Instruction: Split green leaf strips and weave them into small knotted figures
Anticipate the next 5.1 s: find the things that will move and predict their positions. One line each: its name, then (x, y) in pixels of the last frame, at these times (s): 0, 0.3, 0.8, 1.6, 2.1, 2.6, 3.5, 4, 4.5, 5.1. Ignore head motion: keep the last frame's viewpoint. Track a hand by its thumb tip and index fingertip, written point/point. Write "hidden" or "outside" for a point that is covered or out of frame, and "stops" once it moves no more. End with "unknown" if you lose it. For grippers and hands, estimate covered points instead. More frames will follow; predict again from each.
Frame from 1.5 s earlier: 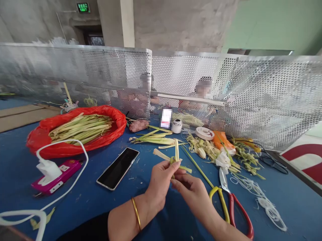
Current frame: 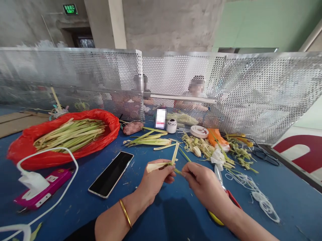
knotted green leaf strips: (172, 166) (173, 168) (184, 193) (179, 178) (184, 189) (172, 162) (170, 161) (173, 168) (174, 172) (181, 185)
left hand: (176, 166)/(174, 165) (176, 167)/(173, 164) (190, 193)/(191, 204) (180, 165)/(185, 180) (189, 185)/(188, 191) (175, 165)/(178, 160) (174, 164)/(176, 161) (180, 168)/(176, 171) (180, 173)/(177, 176) (188, 187)/(182, 191)
right hand: (184, 172)/(187, 180) (185, 172)/(185, 179) (180, 179)/(181, 183) (186, 158)/(186, 166) (181, 165)/(182, 175) (179, 172)/(180, 182) (179, 174)/(182, 185) (182, 174)/(183, 185) (179, 173)/(185, 186) (181, 165)/(184, 179)

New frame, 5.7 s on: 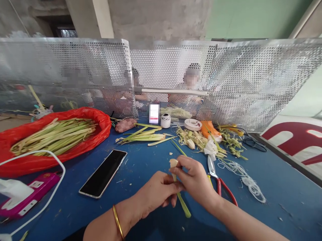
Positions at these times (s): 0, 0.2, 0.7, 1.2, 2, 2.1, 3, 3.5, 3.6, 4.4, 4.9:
knotted green leaf strips: (176, 184) (178, 189) (167, 157) (169, 160) (166, 159) (164, 161) (165, 167) (170, 172) (171, 175) (175, 188) (170, 171)
left hand: (186, 185)/(178, 199) (187, 193)/(180, 207) (170, 158)/(173, 154) (172, 162)/(175, 156) (168, 162)/(172, 156) (170, 162)/(171, 158) (172, 162)/(171, 170) (177, 173)/(175, 178) (178, 174)/(174, 178) (184, 184)/(181, 197) (173, 162)/(175, 174)
right hand: (173, 166)/(180, 176) (172, 169)/(178, 179) (175, 163)/(174, 172) (165, 172)/(163, 180) (176, 160)/(176, 166) (174, 164)/(175, 172) (174, 156)/(175, 163) (176, 156)/(179, 167) (177, 156)/(177, 159) (172, 167)/(178, 174) (177, 167)/(178, 169)

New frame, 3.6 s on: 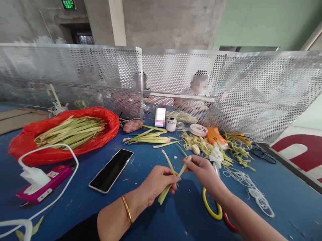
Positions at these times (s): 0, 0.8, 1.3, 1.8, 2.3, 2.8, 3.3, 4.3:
knotted green leaf strips: (177, 177) (180, 190) (175, 173) (175, 167) (175, 163) (172, 163) (172, 160) (177, 177)
left hand: (183, 177)/(179, 181) (190, 187)/(185, 199) (179, 165)/(180, 176) (178, 163)/(179, 168) (177, 168)/(182, 163) (175, 165)/(179, 161) (176, 164)/(176, 160) (182, 172)/(184, 180)
right hand: (183, 159)/(183, 162) (178, 170)/(184, 176) (182, 170)/(183, 172) (189, 156)/(187, 148) (168, 175)/(167, 182) (169, 177)/(172, 190) (182, 166)/(181, 174) (178, 161)/(182, 173)

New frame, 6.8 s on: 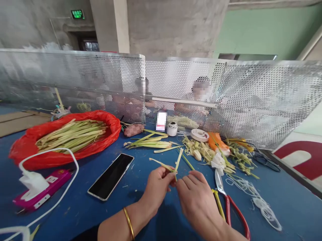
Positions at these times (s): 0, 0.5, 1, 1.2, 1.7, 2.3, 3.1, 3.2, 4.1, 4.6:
knotted green leaf strips: (175, 173) (178, 179) (180, 191) (181, 195) (185, 199) (172, 180) (184, 202) (185, 204) (176, 184) (173, 178)
left hand: (177, 172)/(176, 171) (183, 175)/(179, 184) (186, 186)/(184, 195) (191, 192)/(186, 207) (194, 195)/(184, 211) (180, 180)/(178, 180) (190, 199)/(188, 203) (191, 202)/(190, 206) (180, 184)/(181, 186) (173, 178)/(174, 176)
right hand: (183, 184)/(178, 193) (183, 167)/(181, 174) (183, 169)/(182, 165) (178, 181)/(180, 188) (180, 173)/(182, 182) (180, 185)/(179, 195) (182, 184)/(188, 197) (182, 185)/(189, 199) (185, 182)/(181, 187) (188, 186)/(184, 183)

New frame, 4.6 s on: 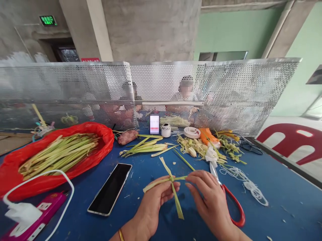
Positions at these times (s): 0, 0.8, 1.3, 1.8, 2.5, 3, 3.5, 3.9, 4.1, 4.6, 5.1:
knotted green leaf strips: (172, 179) (176, 185) (185, 184) (180, 196) (180, 196) (180, 202) (187, 218) (172, 190) (170, 189) (172, 186) (173, 184)
left hand: (172, 179)/(173, 177) (179, 185)/(178, 180) (166, 171)/(173, 176) (184, 188)/(186, 199) (183, 191)/(185, 194) (187, 199)/(187, 202) (196, 216)/(196, 229) (177, 182)/(178, 186) (173, 180)/(176, 182) (174, 183)/(178, 176) (178, 183)/(180, 178)
right hand: (187, 184)/(183, 182) (182, 180)/(182, 188) (189, 174)/(189, 181) (180, 185)/(184, 193) (184, 181)/(188, 192) (186, 180)/(186, 176) (176, 198)/(183, 204) (180, 211)/(170, 204) (178, 209)/(168, 202) (181, 199)/(169, 193) (181, 196)/(170, 190)

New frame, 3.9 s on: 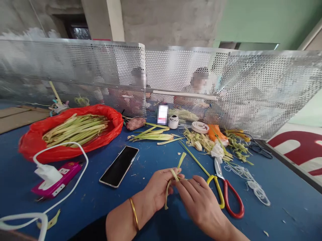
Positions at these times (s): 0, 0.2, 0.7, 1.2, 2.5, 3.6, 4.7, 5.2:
knotted green leaf strips: (176, 175) (174, 174) (177, 171) (179, 170) (183, 177) (184, 176) (179, 168) (181, 170)
left hand: (182, 169)/(182, 173) (178, 167)/(181, 169) (179, 169)/(183, 164) (183, 169)/(185, 166) (190, 188)/(192, 179) (186, 180)/(190, 182) (181, 168)/(180, 173) (183, 171)/(184, 171)
right hand: (183, 194)/(174, 186) (181, 191)/(172, 185) (184, 184)/(175, 177) (185, 182)/(175, 174) (188, 173)/(189, 179) (189, 173)/(191, 184) (180, 178)/(181, 189) (189, 174)/(184, 173)

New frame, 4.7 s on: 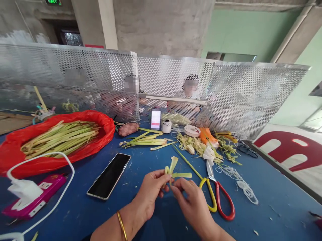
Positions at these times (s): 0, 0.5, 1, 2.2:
knotted green leaf strips: (172, 174) (173, 177) (177, 177) (175, 183)
left hand: (173, 175)/(173, 179) (176, 177)/(177, 177) (180, 178)/(180, 177) (180, 183)/(180, 182)
right hand: (173, 185)/(174, 196) (182, 180)/(177, 179) (180, 175)/(176, 179) (179, 178)/(179, 183)

